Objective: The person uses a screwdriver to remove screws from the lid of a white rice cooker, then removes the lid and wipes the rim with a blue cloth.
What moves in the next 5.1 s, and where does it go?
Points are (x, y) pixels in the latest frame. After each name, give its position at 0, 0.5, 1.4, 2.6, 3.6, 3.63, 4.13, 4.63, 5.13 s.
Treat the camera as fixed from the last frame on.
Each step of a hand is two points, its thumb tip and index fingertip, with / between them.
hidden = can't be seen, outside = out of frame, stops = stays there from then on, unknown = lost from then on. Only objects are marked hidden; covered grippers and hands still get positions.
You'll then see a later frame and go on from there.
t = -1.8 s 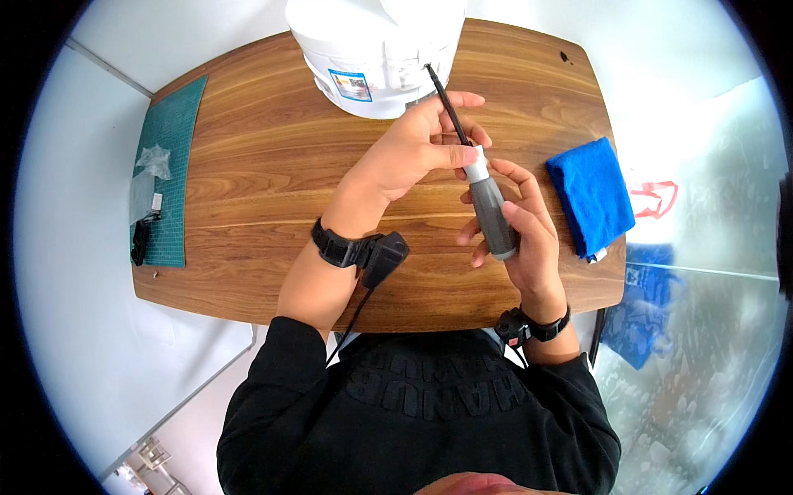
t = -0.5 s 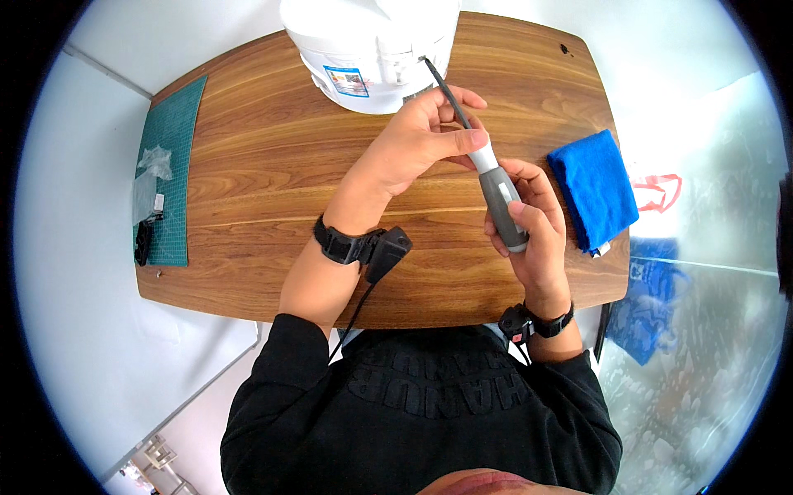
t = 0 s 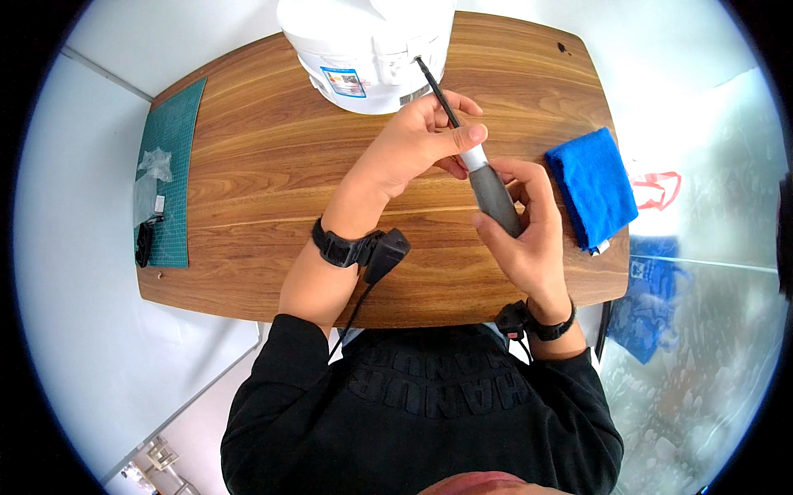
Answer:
gray-handled screwdriver: (475, 158) (465, 161) (456, 159) (469, 159) (557, 104) (557, 108) (564, 112) (567, 117) (555, 108)
white rice cooker body: (368, 64) (368, 64) (368, 64) (368, 64) (368, 64) (368, 64) (368, 64) (368, 64) (389, 54)
white rice cooker lid: (363, 12) (363, 12) (363, 12) (363, 12) (363, 12) (363, 12) (363, 12) (363, 12) outside
small silver screw: (418, 58) (418, 58) (418, 58) (419, 70) hidden hidden hidden (570, 105) (570, 105)
left hand: (482, 131)/(477, 110) (476, 136)/(470, 102) (460, 123)/(459, 87) (408, 61)/(429, 62) (510, 96)/(508, 94) (513, 100)/(511, 97) (526, 112)/(526, 105) (477, 73)/(477, 28) (450, 51)/(436, 1)
right hand: (479, 218)/(491, 167) (475, 198)/(482, 153) (465, 190)/(450, 170) (468, 198)/(473, 168) (550, 122)/(549, 115) (550, 124)/(549, 116) (556, 130)/(555, 120) (556, 130)/(548, 124) (538, 117)/(533, 114)

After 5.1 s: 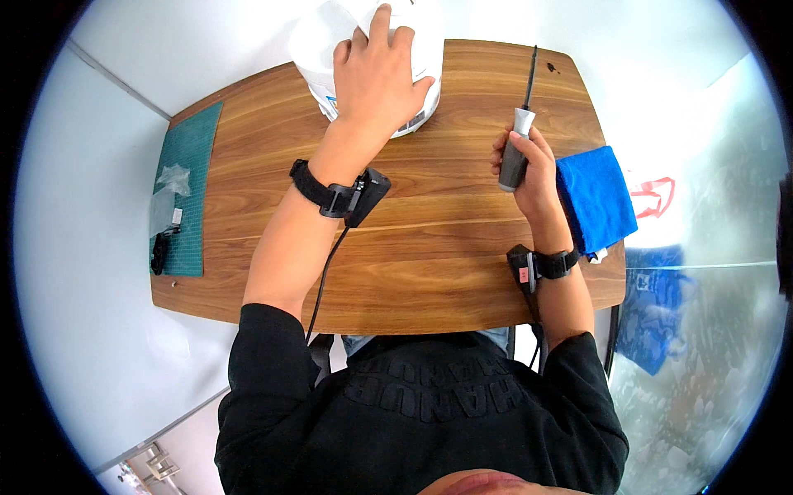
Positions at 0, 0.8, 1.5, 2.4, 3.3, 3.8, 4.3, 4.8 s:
gray-handled screwdriver: (523, 121) (507, 119) (483, 116) (463, 127) stops
white rice cooker body: (372, 84) (383, 120) (378, 113) (368, 107) (362, 109) (360, 100) (356, 100) (352, 102)
white rice cooker lid: (353, 27) (372, 66) (361, 63) (353, 58) (345, 56) (342, 53) stops
left hand: (423, 78)/(406, 33) (346, 134)/(356, 92) (357, 114)/(346, 76) (351, 109)/(292, 75) (342, 109)/(265, 84) (340, 106)/(262, 83) (327, 105)/(254, 80) (309, 108)/(256, 76)
right hand: (512, 132)/(508, 130) (469, 134)/(476, 124) (481, 132)/(495, 106) (435, 111)/(457, 51) (394, 93)/(407, 32) (415, 68)/(436, 5) (410, 68)/(428, 3) (413, 65)/(422, 4)

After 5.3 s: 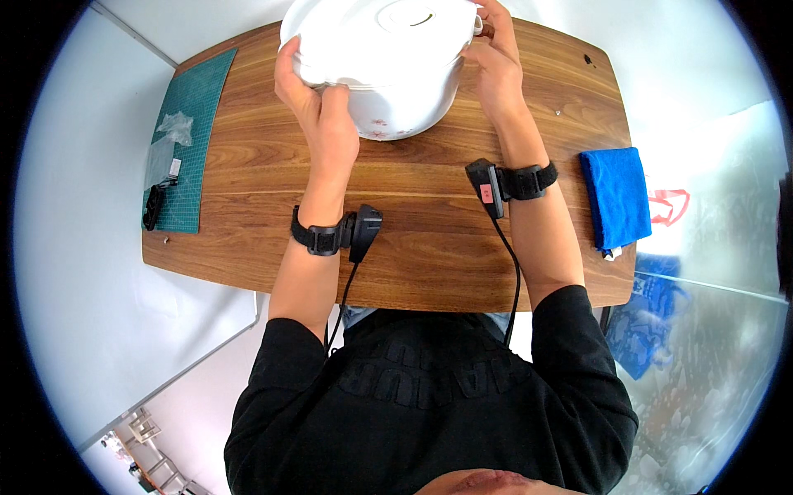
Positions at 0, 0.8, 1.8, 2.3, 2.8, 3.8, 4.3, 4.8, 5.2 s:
left hand: (336, 82)/(293, 38) (330, 87)/(294, 39) (341, 80)/(280, 50) (332, 80)/(281, 35) (320, 76)/(279, 30) (318, 76)/(285, 31) (322, 74)/(288, 28) (341, 76)/(283, 31) (339, 72)/(290, 35)
right hand: (464, 46)/outside (462, 47)/outside (464, 48)/outside (466, 46)/outside (459, 41)/outside (466, 36)/(458, 8) (461, 34)/(463, 7) outside outside

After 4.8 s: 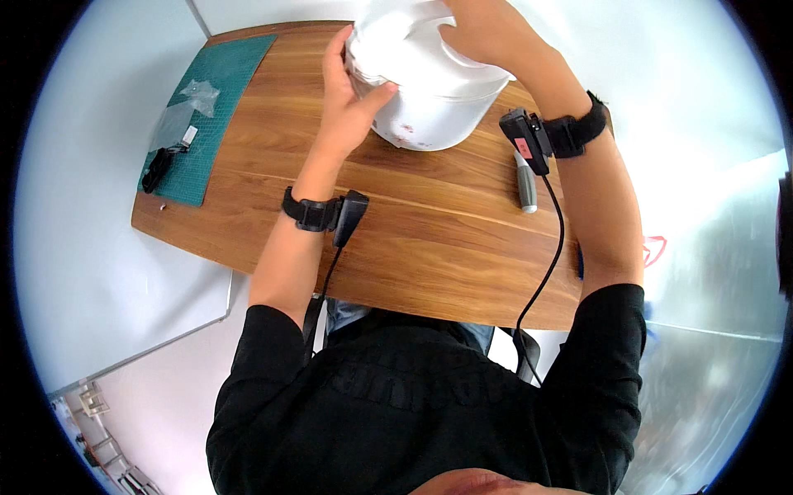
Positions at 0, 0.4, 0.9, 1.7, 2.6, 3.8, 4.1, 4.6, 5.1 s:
gray-handled screwdriver: (522, 161) (522, 161) (522, 161) (522, 161) (522, 161) (522, 161) (522, 161) (527, 164) (593, 63)
white rice cooker body: (428, 99) (430, 101) (433, 83) (436, 77) (436, 77) (439, 90) (440, 89) stops
white rice cooker lid: (429, 49) (434, 48) (498, 22) (236, 112) (279, 109) (272, 106) stops
left hand: (398, 83)/(355, 27) (392, 79)/(355, 33) (386, 83)/(375, 37) (203, 140)/(230, 119) (254, 136)/(242, 123) (408, 107)/(417, 74) (423, 120)/(426, 88) (426, 119)/(422, 87) (427, 106)/(425, 65)
right hand: (454, 17)/outside (447, 3)/outside outside (242, 89)/(225, 79) (268, 103)/(264, 102) (512, 149)/(509, 139) (517, 192)/(538, 172) (528, 193)/(545, 180) (646, 57)/(636, 55)

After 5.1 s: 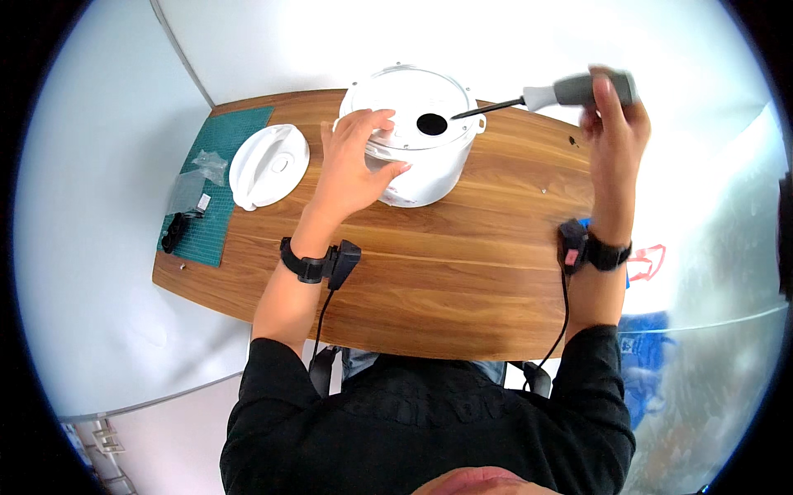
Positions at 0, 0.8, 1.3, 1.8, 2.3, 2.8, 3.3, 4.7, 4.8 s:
gray-handled screwdriver: (538, 98) (419, 64) (410, 68) (410, 67) (408, 68) (411, 66) (408, 66) (420, 68) (414, 75)
left hand: (401, 160)/(395, 123) (413, 123)/(420, 112) (409, 120)/(417, 110) (415, 112)/(421, 111) (419, 116)/(416, 115) (418, 113)/(421, 113) (413, 115)/(415, 113) (418, 124)/(415, 125) (416, 127)/(410, 127)
right hand: (590, 77)/(583, 76) outside outside/(409, 5) outside (393, 3)/outside (391, 7)/outside (386, 10)/outside (393, 13)/outside (388, 19)/outside

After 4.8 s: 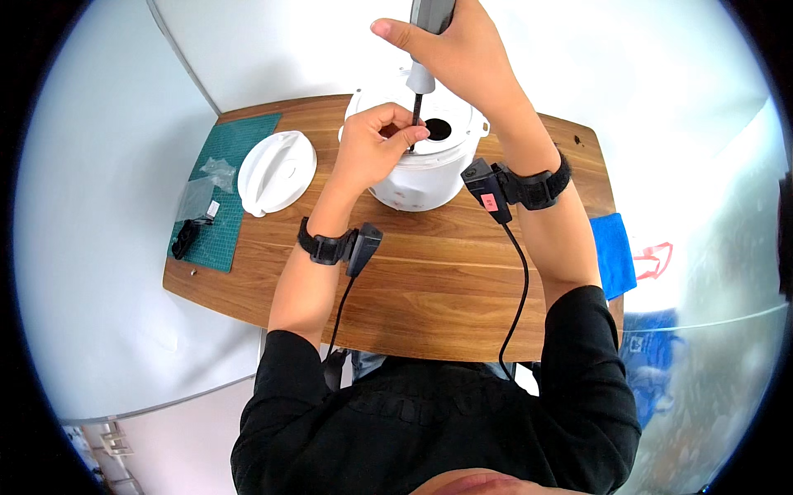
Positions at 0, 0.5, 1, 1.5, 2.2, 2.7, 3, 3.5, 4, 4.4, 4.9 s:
gray-handled screwdriver: (421, 79) (416, 74) (420, 75) (428, 67) (515, 119) (561, 165) (558, 182) (558, 181) (536, 131) (527, 89) (496, 73)
small silver screw: (411, 150) hidden hidden hidden (480, 198) hidden hidden hidden (547, 205) hidden hidden
left hand: (424, 130)/(418, 130) (432, 136)/(415, 129) (416, 150)/(425, 127) (418, 149)/(422, 125) (481, 197)/(488, 179) (507, 212)/(512, 198) (523, 203)/(529, 190) (537, 207)/(536, 191) (464, 157)/(462, 137) (441, 158)/(437, 142) (405, 159)/(379, 95)
right hand: (394, 24)/outside (392, 26)/outside (387, 20)/outside (419, 9)/outside (533, 64)/(538, 48) (580, 135)/(584, 132) (576, 149)/(576, 147) (577, 151)/(573, 149) (567, 105)/(564, 101) (556, 53)/(568, 54) (518, 23)/(540, 10)

